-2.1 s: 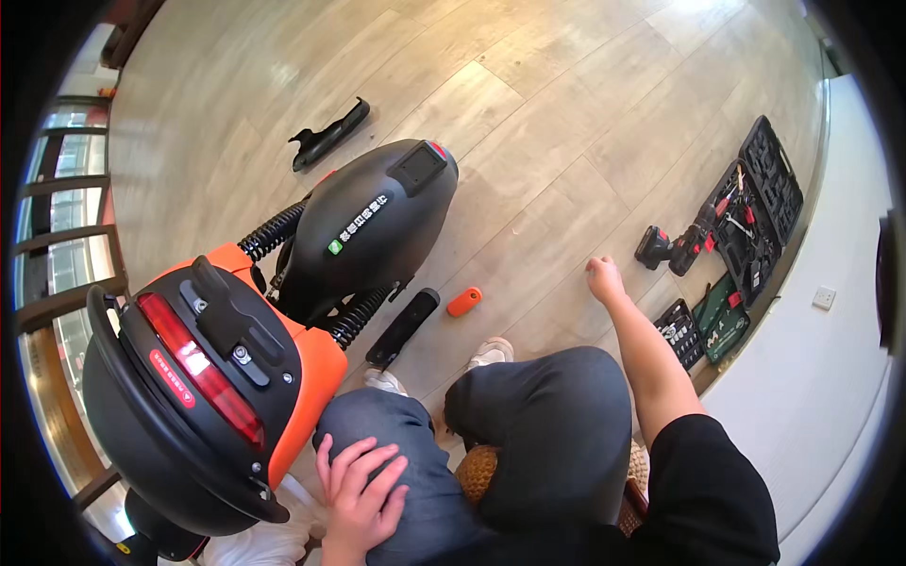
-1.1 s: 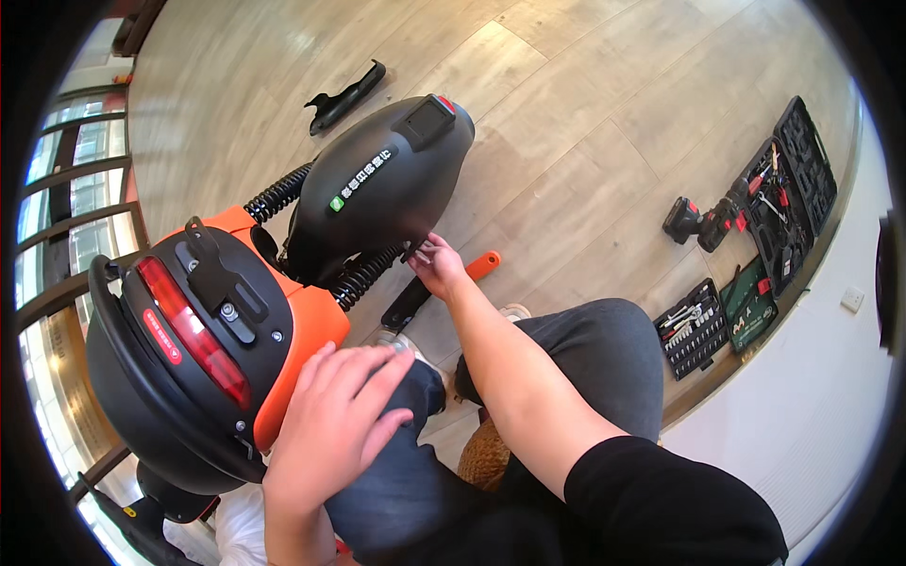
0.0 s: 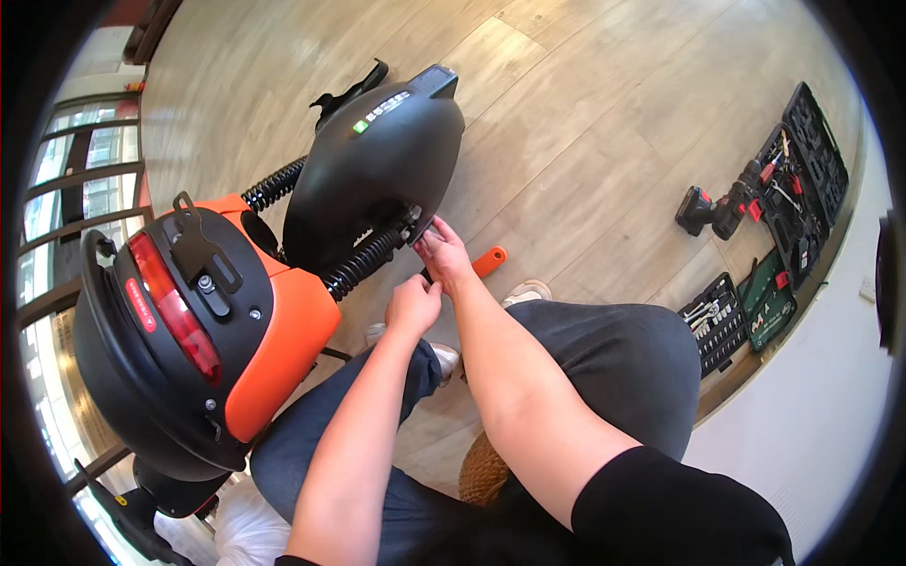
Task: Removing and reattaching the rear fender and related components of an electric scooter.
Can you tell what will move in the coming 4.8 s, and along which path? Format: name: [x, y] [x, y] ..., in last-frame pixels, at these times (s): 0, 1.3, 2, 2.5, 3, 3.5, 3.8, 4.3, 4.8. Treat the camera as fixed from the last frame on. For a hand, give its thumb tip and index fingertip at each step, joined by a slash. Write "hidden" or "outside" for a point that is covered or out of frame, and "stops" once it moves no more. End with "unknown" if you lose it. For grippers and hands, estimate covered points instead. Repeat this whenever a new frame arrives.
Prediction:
black plastic scooter fender: [379, 158] [366, 171] [356, 175] [344, 174] [334, 174] [339, 176] [333, 178] [333, 176] [421, 39]
left hand: [435, 290]/[426, 294] [413, 240]/[414, 241] [424, 243]/[414, 244] [433, 245]/[427, 240] [439, 238]/[435, 236] [436, 236]/[435, 241] [433, 236]/[434, 239] [448, 234]/[438, 230] [474, 187]/[467, 173]
right hand: [422, 230]/[425, 215] [430, 233]/[430, 214] [469, 180]/[425, 188] [470, 182]/[431, 189] [471, 172]/[447, 190] [455, 177]/[445, 183] [453, 182]/[443, 182] [464, 186]/[458, 190] [509, 118]/[510, 139]

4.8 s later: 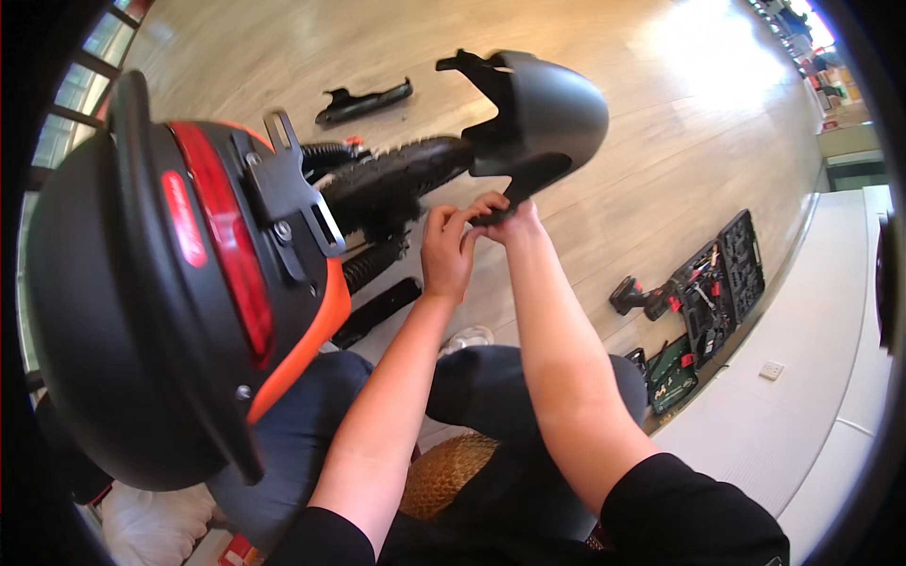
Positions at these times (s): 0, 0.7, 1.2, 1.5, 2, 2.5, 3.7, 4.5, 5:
black plastic scooter fender: [545, 113] [734, 259] [637, 263] [619, 255] [622, 258] [601, 240] [592, 251] [601, 249] [587, 242]
left hand: [475, 232]/[475, 218] [545, 420]/[568, 421] [532, 385]/[538, 383] [539, 382]/[538, 380] [544, 394]/[555, 379] [534, 385]/[536, 380] [536, 386]/[549, 379] [536, 379]/[530, 384] [531, 381]/[528, 387]
right hand: [511, 182]/[509, 200] [607, 293]/[609, 326] [511, 306]/[527, 322] [501, 310]/[520, 323] [469, 294]/[484, 294] [484, 316]/[505, 320] [464, 313]/[481, 322] [494, 309]/[507, 320] [474, 309]/[487, 314]

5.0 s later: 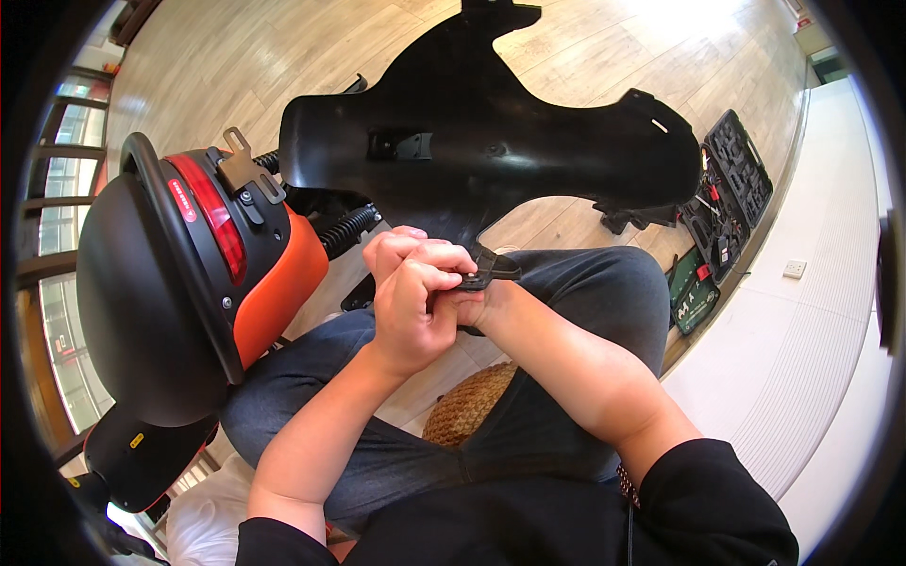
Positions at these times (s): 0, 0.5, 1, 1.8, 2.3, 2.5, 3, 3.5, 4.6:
black plastic scooter fender: [481, 144] [586, 118] [621, 154] [618, 168] [619, 165] [620, 164] [623, 164] stops
left hand: [473, 283]/[453, 281] [448, 287]/[426, 281] [451, 291]/[446, 285] [457, 286]/[446, 277] [453, 278]/[451, 282] [459, 280]/[448, 277] [445, 270]/[454, 270] [448, 269]/[458, 276] [440, 267]/[446, 266]
right hand: [401, 228]/[415, 230] [461, 174]/[462, 187] [484, 170]/[482, 184] [484, 174]/[484, 181] [486, 173]/[486, 178] stops

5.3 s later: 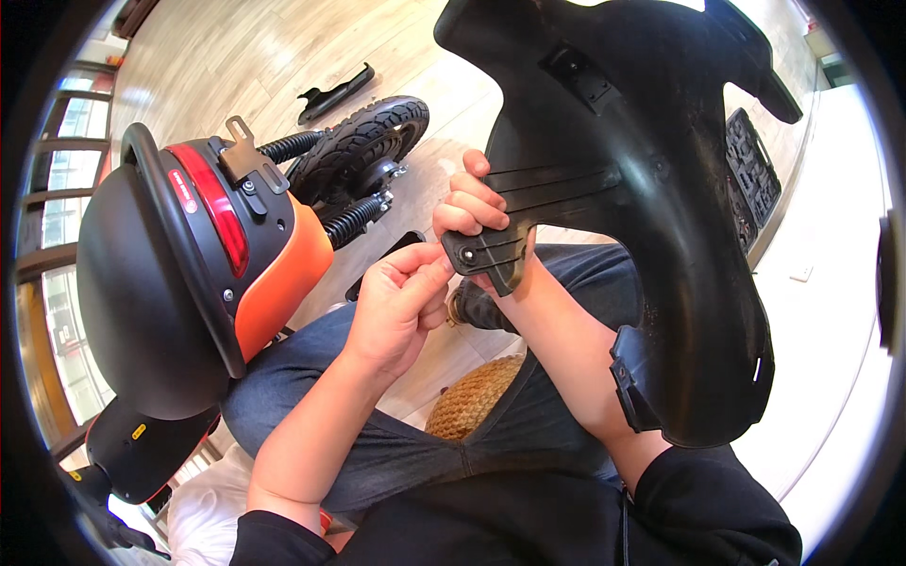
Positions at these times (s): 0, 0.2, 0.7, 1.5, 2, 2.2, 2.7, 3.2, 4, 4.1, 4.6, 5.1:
black plastic scooter fender: [637, 156] [638, 156] [640, 157] [632, 163] [628, 166] [625, 161] [631, 155] [626, 153] outside outside [649, 61] [634, 65]
left hand: [445, 258]/[456, 255] [442, 256]/[454, 255] [340, 343]/[429, 343] [264, 403]/[417, 501] [246, 343]/[376, 439] [392, 277]/[409, 309] [441, 254]/[466, 257] [449, 268]/[444, 258] [537, 227]/[502, 147] [592, 179]/[563, 119] [666, 98]/[656, 101] [661, 90]/[664, 92]

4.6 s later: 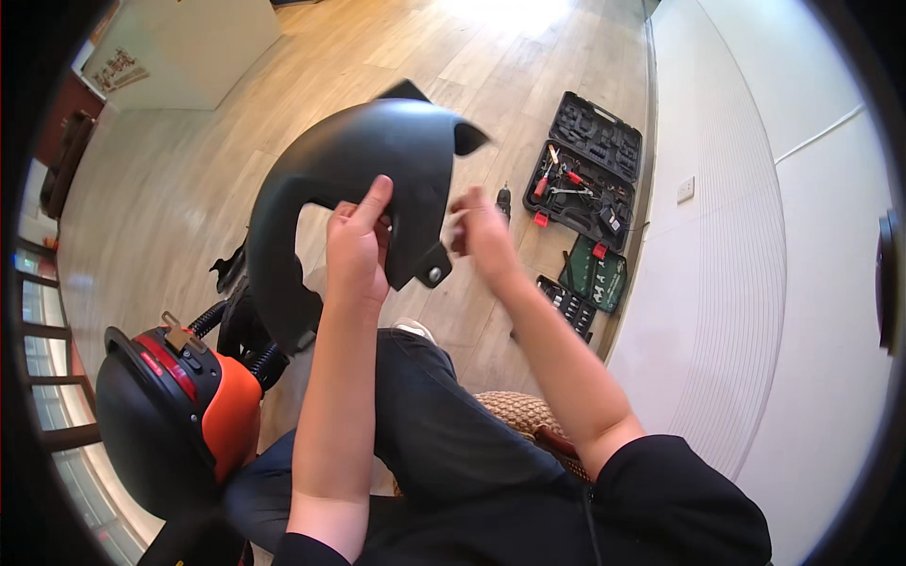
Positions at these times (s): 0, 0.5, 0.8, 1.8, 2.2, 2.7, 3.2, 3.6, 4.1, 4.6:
black plastic scooter fender: [361, 163] [347, 177] [294, 196] [285, 315] [301, 246] [305, 180] [312, 157] [323, 160] [322, 138] [310, 134]
black and red cordless drill: [504, 205] [496, 237] [506, 231] [376, 193] [434, 219] [589, 154] [484, 107] [477, 135] [483, 149] [489, 155]
left hand: [380, 182]/[387, 183] [372, 180]/[380, 177] [332, 209]/[341, 202] [317, 310]/[325, 301] [317, 238]/[321, 232] [317, 161]/[327, 160] [345, 157]/[344, 153] [351, 152]/[351, 151] [339, 147]/[337, 147] [336, 145]/[335, 143]
right hand: [473, 189]/[450, 210] [486, 260]/[511, 236] [493, 234]/[500, 230] [359, 190]/[381, 180] [410, 225]/[431, 201] [566, 159]/[577, 165] [450, 118]/[472, 115] [461, 145]/[474, 152] [472, 163]/[483, 166] [480, 175]/[491, 171]

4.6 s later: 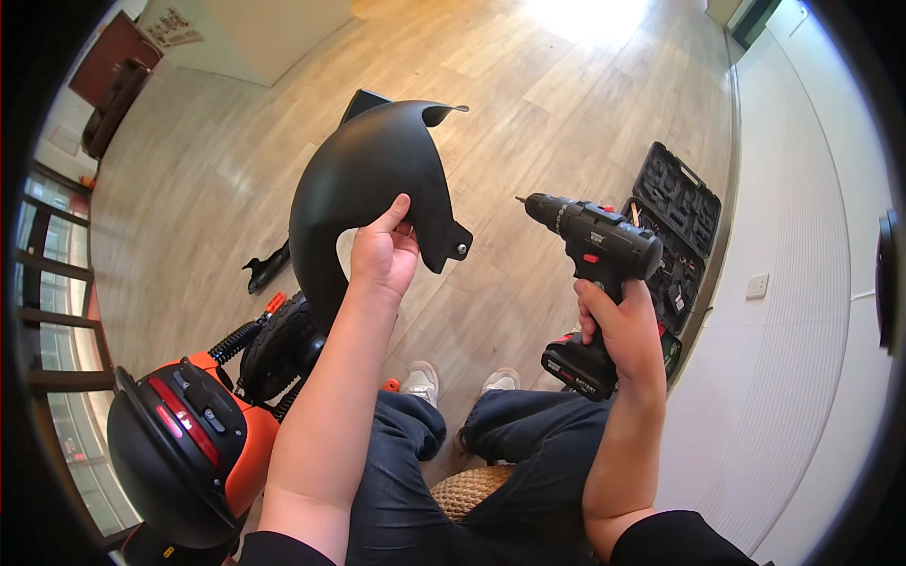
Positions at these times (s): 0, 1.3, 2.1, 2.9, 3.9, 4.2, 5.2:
black plastic scooter fender: [368, 170] [331, 177] [329, 178] [311, 166] stops
black and red cordless drill: [597, 266] [547, 292] [548, 291] [543, 300] stops
left hand: [401, 193]/[399, 186] [367, 190]/[361, 183] [369, 190]/[363, 183] [361, 181]/[355, 167] [367, 178]/[362, 159] [369, 179]/[363, 161] unknown
right hand: [579, 284]/[589, 274] [535, 320]/[537, 307] [535, 320]/[543, 315] [523, 329]/[518, 297] [520, 326]/[519, 311] stops

